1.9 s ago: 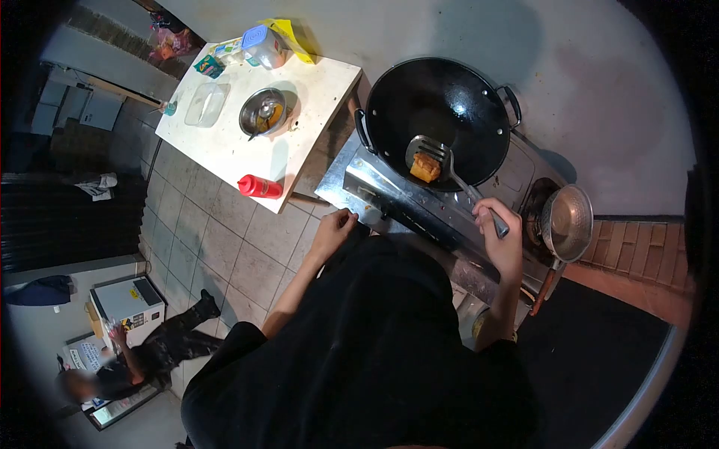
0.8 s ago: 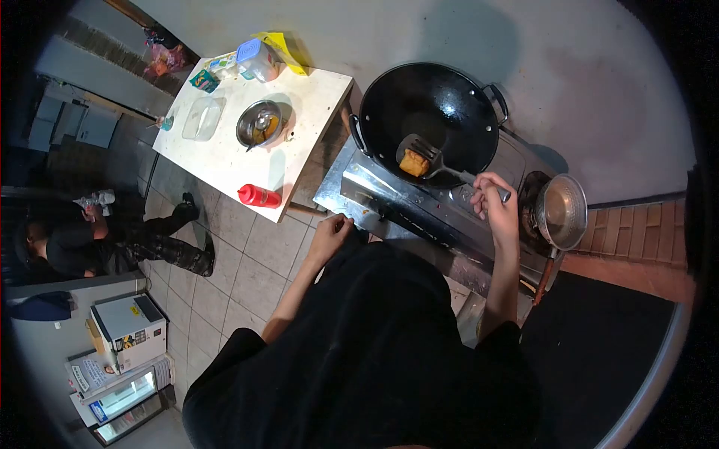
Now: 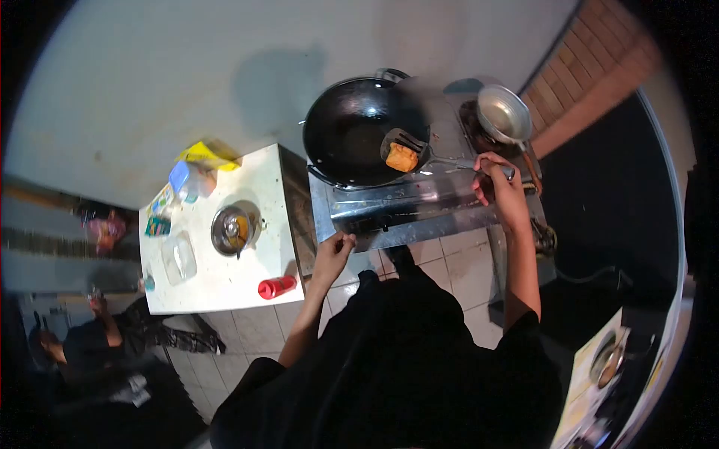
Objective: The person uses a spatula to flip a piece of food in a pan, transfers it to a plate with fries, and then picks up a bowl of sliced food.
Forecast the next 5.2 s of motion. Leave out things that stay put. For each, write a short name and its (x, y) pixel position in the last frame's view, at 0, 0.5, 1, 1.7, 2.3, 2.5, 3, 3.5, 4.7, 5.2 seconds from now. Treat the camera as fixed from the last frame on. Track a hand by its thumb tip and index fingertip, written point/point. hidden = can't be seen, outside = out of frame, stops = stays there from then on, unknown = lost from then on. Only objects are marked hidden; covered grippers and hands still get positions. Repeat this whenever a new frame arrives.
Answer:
slotted metal spatula: (446, 161) (521, 257) (573, 370) (603, 411) hidden hidden hidden hidden (622, 256) (416, 137)
golden fried piece of food: (401, 157) (487, 236) (570, 362) (611, 398) hidden hidden hidden hidden hidden hidden
left hand: (355, 237)/(351, 246) (414, 269)/(403, 275) (513, 345)/(501, 346) (580, 369)/(572, 368) (621, 358)/(617, 356) (620, 357)/(614, 359) (616, 365)/(611, 368) (614, 369)/(608, 372) (467, 398)/(461, 400) (399, 341)/(395, 347)
right hand: (485, 161)/(477, 169) (559, 284)/(549, 287) (588, 400)/(582, 399) (608, 431)/(606, 429) unknown

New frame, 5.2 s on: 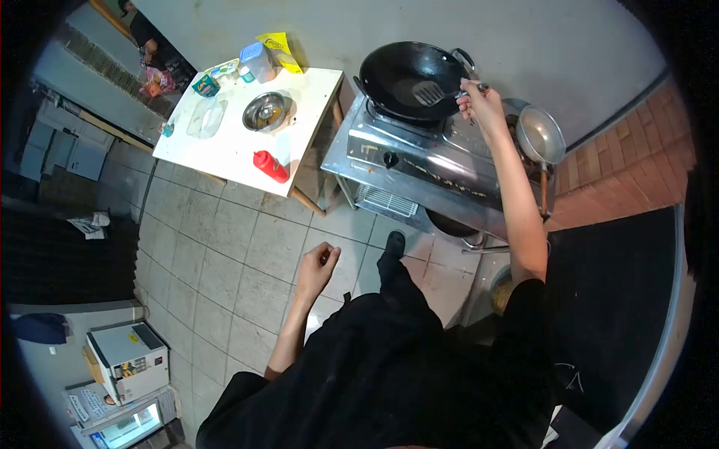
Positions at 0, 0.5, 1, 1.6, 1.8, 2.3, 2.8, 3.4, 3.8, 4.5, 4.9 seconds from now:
slotted metal spatula: (451, 93) (432, 101) (420, 100) (420, 100) (420, 100) hidden hidden hidden hidden hidden hidden
left hand: (339, 249)/(333, 258) (341, 167)/(341, 175) (325, 125)/(347, 135) (392, 265)/(406, 263) (403, 342)/(408, 343) outside outside outside outside outside outside
right hand: (464, 81)/(461, 87) (434, 86)/(438, 90) (317, 133)/(324, 109) (400, 306)/(389, 273) (365, 390)/(385, 375) outside outside outside outside outside outside

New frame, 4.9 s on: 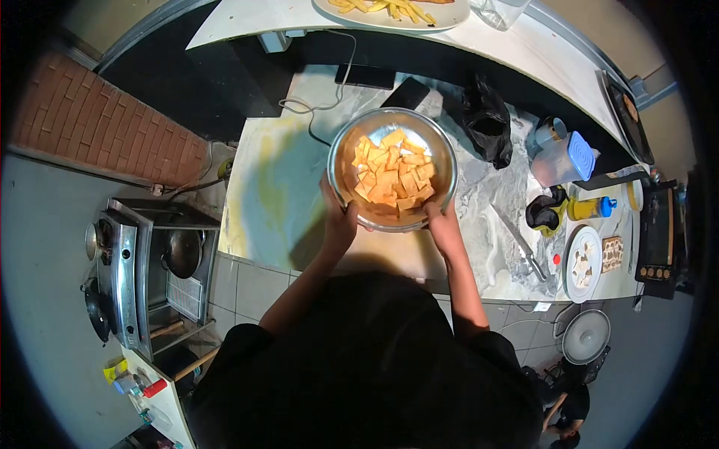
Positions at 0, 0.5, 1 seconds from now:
left hand: (353, 201)/(335, 164) (353, 210)/(335, 177) (365, 215)/(346, 175)

